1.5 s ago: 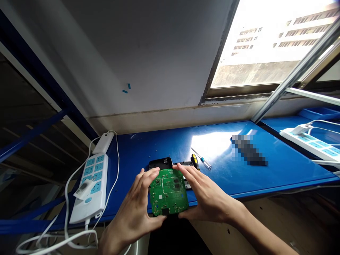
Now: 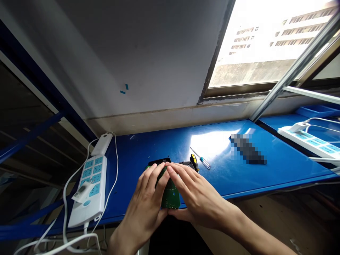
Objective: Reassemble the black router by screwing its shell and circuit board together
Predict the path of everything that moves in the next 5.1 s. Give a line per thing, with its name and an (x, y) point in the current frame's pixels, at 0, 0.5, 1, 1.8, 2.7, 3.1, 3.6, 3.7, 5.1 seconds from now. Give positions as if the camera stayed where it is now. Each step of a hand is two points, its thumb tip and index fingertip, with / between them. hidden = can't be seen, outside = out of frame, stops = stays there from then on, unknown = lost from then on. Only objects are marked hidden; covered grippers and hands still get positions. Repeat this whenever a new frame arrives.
green circuit board: hidden hidden hidden (158, 165) (146, 166) (140, 173) (138, 177) (138, 177) (144, 179)
black router shell tray: (159, 161) (159, 161) (159, 161) (159, 161) (148, 178) (144, 178) (143, 180) (143, 180) (148, 179)
black router cover with label: (185, 164) (185, 164) (185, 164) (185, 164) (185, 164) (185, 164) (185, 164) (185, 164) (181, 175)
left hand: (162, 200)/(172, 170) (141, 224)/(142, 162) (142, 234)/(140, 163) (155, 191)/(142, 162) (148, 193)/(142, 163) (147, 194)/(143, 161) (147, 195)/(147, 164) (147, 195)/(147, 165) (148, 195)/(149, 173)
right hand: (169, 209)/(166, 167) (171, 222)/(175, 164) (169, 215)/(172, 162) (174, 174)/(171, 145) (168, 177)/(158, 154) (168, 182)/(155, 157) (167, 184)/(156, 162) (167, 184)/(157, 162) (195, 195)/(181, 161)

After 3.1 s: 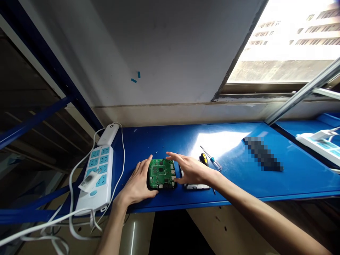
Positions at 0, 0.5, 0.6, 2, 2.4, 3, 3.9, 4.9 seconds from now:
green circuit board: (162, 174) (158, 177) (159, 178) (164, 180) (165, 184) stops
black router cover with label: (194, 181) (194, 181) (194, 181) (194, 175) (194, 174) (182, 179) (183, 184) (174, 186)
left hand: (155, 190)/(152, 156) (154, 192)/(155, 160) (154, 191)/(155, 160) (156, 192)/(157, 169) (156, 191)/(156, 167) (172, 197)/(170, 161) (175, 194)/(182, 164) (164, 202)/(161, 160)
right hand: (177, 180)/(165, 153) (176, 182)/(166, 158) (176, 183)/(167, 159) (204, 196)/(192, 159) (202, 188)/(193, 154) (191, 197)/(183, 156) (184, 201)/(180, 162) (181, 208)/(178, 159)

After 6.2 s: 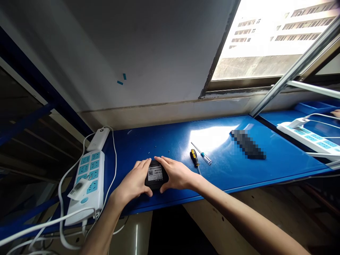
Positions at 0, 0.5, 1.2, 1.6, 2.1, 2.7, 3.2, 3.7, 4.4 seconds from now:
black and yellow screwdriver: (195, 159) (195, 159) (188, 157) (192, 136) (182, 137) (177, 141) (178, 143) (180, 145) (181, 148)
left hand: (150, 191)/(155, 160) (148, 194)/(155, 165) (158, 191)/(149, 166) (156, 190)/(151, 168) (156, 190)/(151, 168) (160, 187)/(152, 168) (159, 187)/(153, 169) (158, 186)/(153, 169) (167, 177)/(162, 161)
right hand: (162, 193)/(154, 158) (161, 194)/(151, 157) (184, 156)/(185, 153) (188, 138)/(191, 130) (181, 141)/(186, 133) (180, 140)/(184, 135) (183, 144)/(186, 138) (185, 147)/(187, 140) (184, 150)/(185, 142)

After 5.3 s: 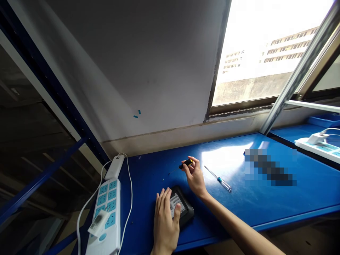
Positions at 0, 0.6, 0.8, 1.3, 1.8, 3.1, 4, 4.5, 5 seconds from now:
black and yellow screwdriver: (185, 164) (213, 190) (212, 191) (212, 192) (214, 186) (190, 185) (188, 199) (190, 202) (205, 196)
left hand: (177, 204)/(172, 190) (182, 213)/(178, 202) (184, 214)/(181, 203) (183, 214)/(181, 205) (175, 219)/(160, 195) (174, 230)/(157, 196) (176, 230)/(158, 198) (175, 228)/(158, 197) (172, 226)/(158, 198)
right hand: (185, 164)/(188, 158) (217, 186)/(216, 178) (216, 187)/(215, 179) (215, 188)/(214, 180) (216, 186)/(218, 175) (191, 183)/(193, 173) (190, 203)/(189, 189) (192, 206)/(192, 192) (207, 198)/(208, 183)

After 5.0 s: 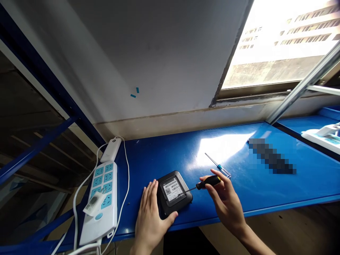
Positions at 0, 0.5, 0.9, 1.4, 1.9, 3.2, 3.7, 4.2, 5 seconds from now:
black router cover with label: (174, 192) (173, 194) (174, 195) (182, 191) (182, 190) (181, 191) (181, 191) (182, 191) (178, 189)
black and yellow screwdriver: (206, 183) (202, 168) (200, 167) (201, 167) (204, 153) (206, 158) stops
left hand: (169, 208)/(156, 182) (167, 207)/(156, 181) (167, 207)/(158, 182) (174, 204)/(169, 176) (177, 204)/(168, 177) (176, 205)/(166, 178) (177, 204)/(166, 178) (177, 205)/(167, 178) (173, 202)/(164, 177)
right hand: (208, 185)/(210, 170) (199, 166)/(200, 160) (198, 166)/(199, 160) (199, 165)/(199, 159) (209, 147)/(206, 141) (208, 154)/(208, 145) (210, 153)/(208, 145) (214, 153)/(209, 144) (208, 151)/(207, 145)

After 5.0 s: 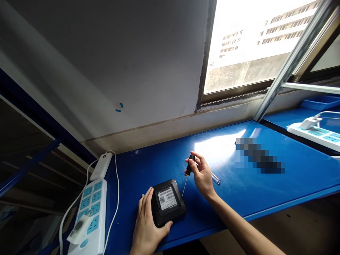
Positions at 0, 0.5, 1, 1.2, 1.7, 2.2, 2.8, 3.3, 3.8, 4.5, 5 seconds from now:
black and yellow screwdriver: (189, 167) (184, 172) (186, 174) (187, 174) (190, 174) (192, 176) (189, 174) (187, 174) (173, 178) (170, 179) (173, 181)
right hand: (190, 160)/(190, 153) (185, 167)/(184, 159) (185, 170)/(184, 161) (188, 170)/(186, 163) (193, 168)/(187, 160) (189, 169)/(187, 160) (194, 168)/(187, 157) (190, 168)/(188, 158) (173, 172)/(173, 164) (174, 174)/(172, 163) (172, 177)/(172, 167)

